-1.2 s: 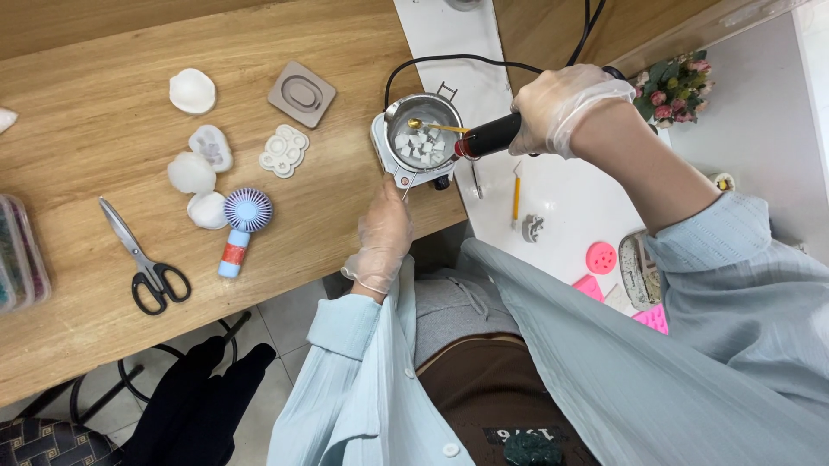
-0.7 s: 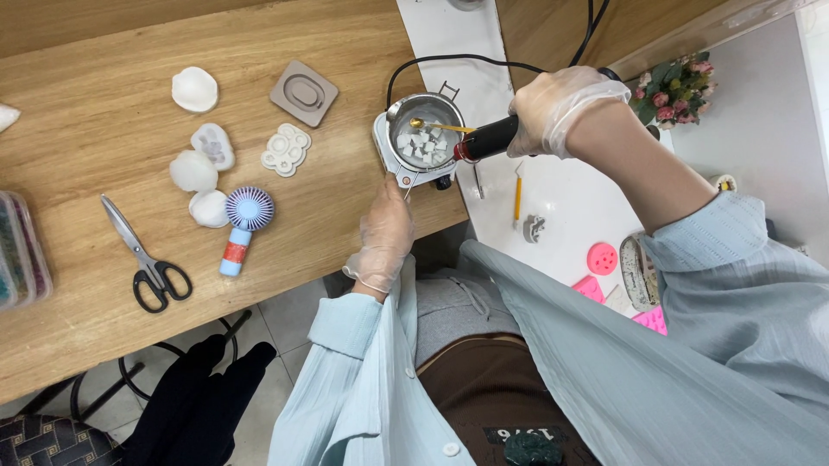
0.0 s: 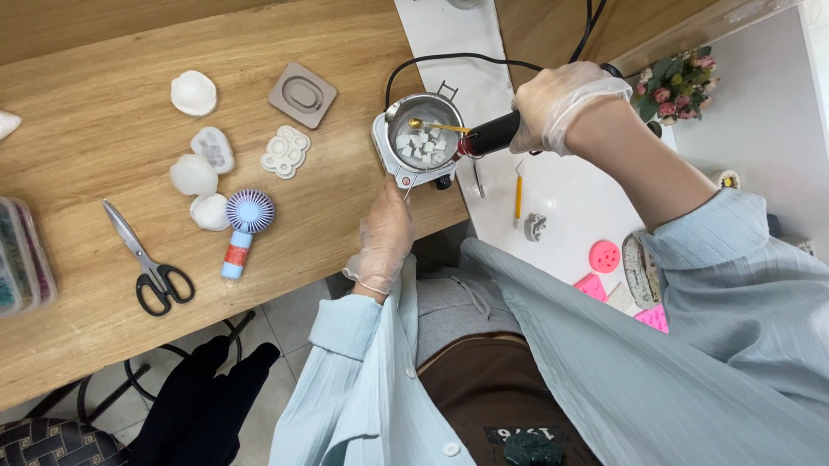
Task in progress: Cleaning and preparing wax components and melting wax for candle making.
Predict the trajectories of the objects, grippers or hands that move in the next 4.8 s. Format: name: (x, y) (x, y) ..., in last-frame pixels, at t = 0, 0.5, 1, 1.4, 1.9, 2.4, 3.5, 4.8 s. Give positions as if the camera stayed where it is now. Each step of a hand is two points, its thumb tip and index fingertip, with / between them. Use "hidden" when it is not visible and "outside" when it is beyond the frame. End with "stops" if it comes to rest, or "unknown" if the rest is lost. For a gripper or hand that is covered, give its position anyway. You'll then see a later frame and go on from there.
black and red heat gun: (521, 126) (523, 116) (538, 161) (535, 174) (528, 177) stops
right hand: (521, 153)/(548, 131) (526, 147)/(544, 121) (544, 192)/(552, 151) (533, 198)/(542, 162) (525, 203)/(536, 166) stops

